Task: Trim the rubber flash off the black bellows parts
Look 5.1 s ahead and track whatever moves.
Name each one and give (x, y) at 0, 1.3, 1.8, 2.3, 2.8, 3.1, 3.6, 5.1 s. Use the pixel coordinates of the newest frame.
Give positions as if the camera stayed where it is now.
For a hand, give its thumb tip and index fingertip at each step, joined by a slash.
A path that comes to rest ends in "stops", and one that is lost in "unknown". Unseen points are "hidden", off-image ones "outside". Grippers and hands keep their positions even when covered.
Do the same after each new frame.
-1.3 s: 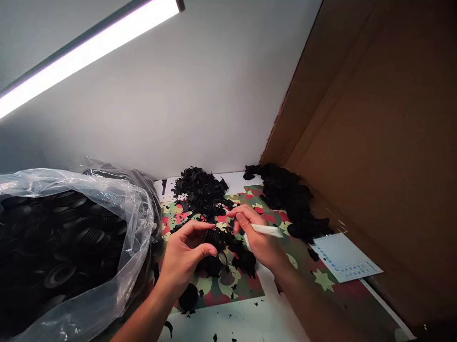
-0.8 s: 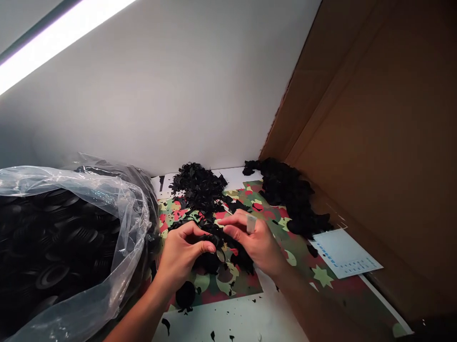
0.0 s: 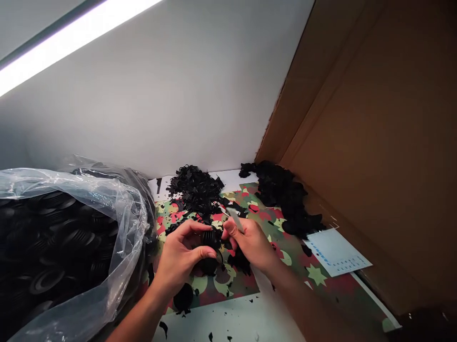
white-handled trimming knife: (236, 220) (244, 222) (250, 214) (251, 212) (229, 223) (233, 214) (242, 226) (254, 276)
black rubber bellows: hidden hidden hidden hidden hidden (219, 251) (208, 239) (202, 252)
left hand: (222, 251)/(210, 233) (217, 242)/(209, 227) (215, 242)/(207, 230) (163, 280)/(197, 259) (156, 237)/(163, 224) (227, 262)/(231, 243) (219, 248)/(206, 233) (211, 254)/(206, 251)
right hand: (219, 221)/(224, 239) (216, 230)/(219, 242) (219, 228)/(224, 244) (235, 213)/(236, 223) (227, 242)/(233, 238) (221, 225)/(239, 233) (215, 234)/(214, 232) (212, 256)/(211, 260)

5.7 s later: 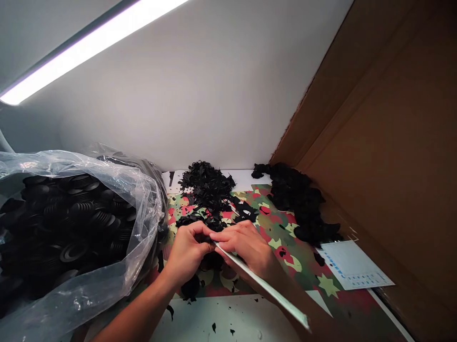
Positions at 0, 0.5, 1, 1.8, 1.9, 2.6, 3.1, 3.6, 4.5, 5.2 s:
white-handled trimming knife: (257, 279) (272, 256) (267, 270) (273, 249) (273, 251) (269, 266) (270, 252) (260, 266) (273, 251) (276, 249)
black rubber bellows: (210, 243) (214, 239) (211, 240) (215, 238) (215, 238) (211, 240) (212, 236) (213, 236) (215, 232) (212, 234)
left hand: (217, 247)/(215, 244) (224, 241)/(215, 239) (227, 244)/(214, 242) (225, 240)/(214, 238) (225, 240)/(214, 239) (226, 244)/(214, 242) (222, 237)/(212, 238) (224, 238)/(214, 237) (224, 235)/(221, 224) (218, 234)/(214, 230)
right hand: (220, 247)/(212, 252) (227, 239)/(230, 248) (223, 243)/(222, 250) (228, 236)/(233, 248) (227, 237)/(232, 249) (225, 239)/(221, 243) (225, 235)/(228, 247) (227, 232)/(222, 239) (228, 235)/(230, 243) (230, 235)/(228, 240)

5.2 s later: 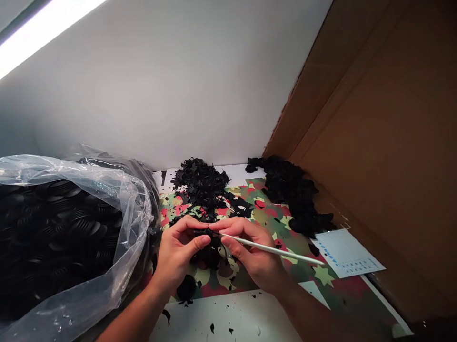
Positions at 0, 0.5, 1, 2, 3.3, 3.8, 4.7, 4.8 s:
white-handled trimming knife: (270, 249) (268, 264) (261, 273) (267, 246) (258, 212) (206, 267) (226, 260) (226, 259)
black rubber bellows: (205, 237) (205, 238) (204, 240) (209, 233) (210, 228) (206, 230) (210, 234) (210, 235)
left hand: (211, 236)/(207, 232) (212, 235)/(211, 236) (211, 236)/(210, 237) (216, 235)/(207, 226) (204, 225)/(202, 221) (197, 217)/(201, 229) (210, 237)/(214, 226) (210, 237)/(215, 226)
right hand: (223, 237)/(221, 242) (222, 244)/(220, 248) (222, 244)/(218, 250) (222, 230)/(223, 238) (233, 210)/(232, 217) (217, 234)/(204, 225) (211, 229)/(204, 223) (209, 229)/(204, 227)

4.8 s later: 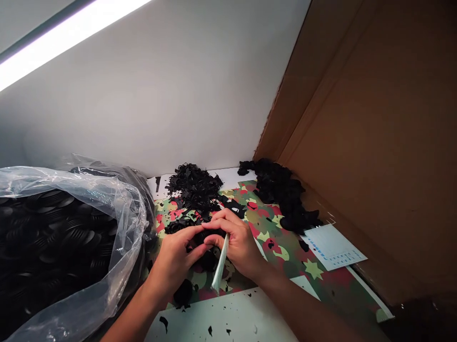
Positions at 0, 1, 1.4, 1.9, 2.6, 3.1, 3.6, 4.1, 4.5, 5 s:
white-handled trimming knife: (221, 260) (229, 216) (239, 238) (243, 232) (215, 239) (211, 268) (217, 228) (222, 214) (226, 221) (252, 227)
black rubber bellows: (206, 238) (204, 238) (206, 237) (207, 241) (21, 218) (76, 242) (80, 233) (66, 223) (56, 216) (56, 216)
black rubber bellows: hidden hidden hidden hidden hidden hidden hidden hidden (209, 232) (190, 228)
left hand: (206, 240)/(210, 230) (210, 241)/(209, 230) (213, 244)/(208, 230) (215, 243)/(211, 232) (41, 211)/(45, 206) (21, 258)/(54, 234) (27, 247)/(59, 226) (72, 227)/(78, 207) (218, 239)/(217, 225) (201, 232)/(193, 224)
right hand: (204, 232)/(200, 230) (224, 210)/(228, 215) (211, 228)/(213, 241) (213, 227)/(219, 242) (214, 241)/(215, 248) (210, 274)/(205, 268) (211, 236)/(220, 248) (218, 222)/(216, 231) (216, 231)/(214, 225) (234, 212)/(214, 221)

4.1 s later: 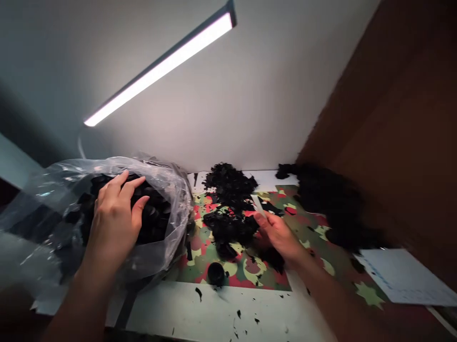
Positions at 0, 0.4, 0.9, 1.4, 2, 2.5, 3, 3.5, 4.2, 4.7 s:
white-handled trimming knife: (258, 206) (262, 212) (291, 221) (257, 226) (254, 221) (255, 216) (271, 226) (281, 219) (267, 219) (272, 222)
black rubber bellows: hidden (244, 220) (227, 213) (232, 216) (235, 225) (235, 221) (234, 221) (241, 221) (240, 216) (243, 223)
left hand: (151, 195)/(153, 183) (252, 228)/(252, 215) (238, 218)/(229, 211) (240, 221)/(237, 206) (246, 223)/(243, 224) (241, 227)/(236, 213) (244, 226)/(238, 218) (241, 224)/(240, 215) (239, 219)/(238, 208) (249, 231)/(243, 218)
right hand: (255, 212)/(250, 221) (253, 218)/(249, 215) (272, 204)/(250, 211) (241, 216)/(237, 216) (251, 221)/(245, 222) (246, 212)/(244, 217) (241, 221)/(244, 219) (248, 219)/(258, 217) (244, 217)/(247, 220) (251, 214)/(249, 219)

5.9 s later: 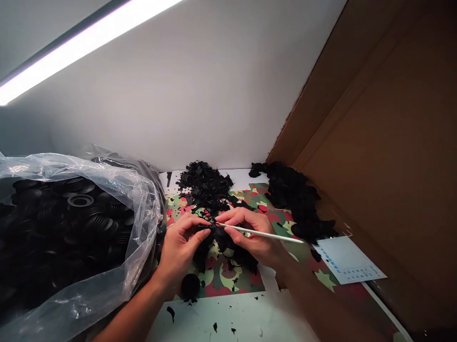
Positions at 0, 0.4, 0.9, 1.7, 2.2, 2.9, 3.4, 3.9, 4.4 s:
white-handled trimming knife: (258, 233) (261, 243) (256, 257) (261, 246) (259, 249) (257, 245) (241, 258) (259, 247) (252, 265)
black rubber bellows: (208, 230) (207, 231) (208, 231) (209, 234) (209, 233) (208, 235) (210, 238) stops
left hand: (210, 227)/(211, 228) (208, 226)/(210, 229) (209, 227)/(210, 230) (213, 229)/(213, 232) (212, 228)/(211, 232) (215, 232)/(213, 235) (217, 237)/(214, 240) stops
right hand: (224, 227)/(227, 231) (225, 235)/(226, 238) (224, 232)/(217, 236) (225, 236)/(230, 242) (225, 238)/(230, 245) (223, 237)/(230, 245) (223, 229)/(216, 235) (224, 240)/(229, 249) (223, 235)/(215, 239)

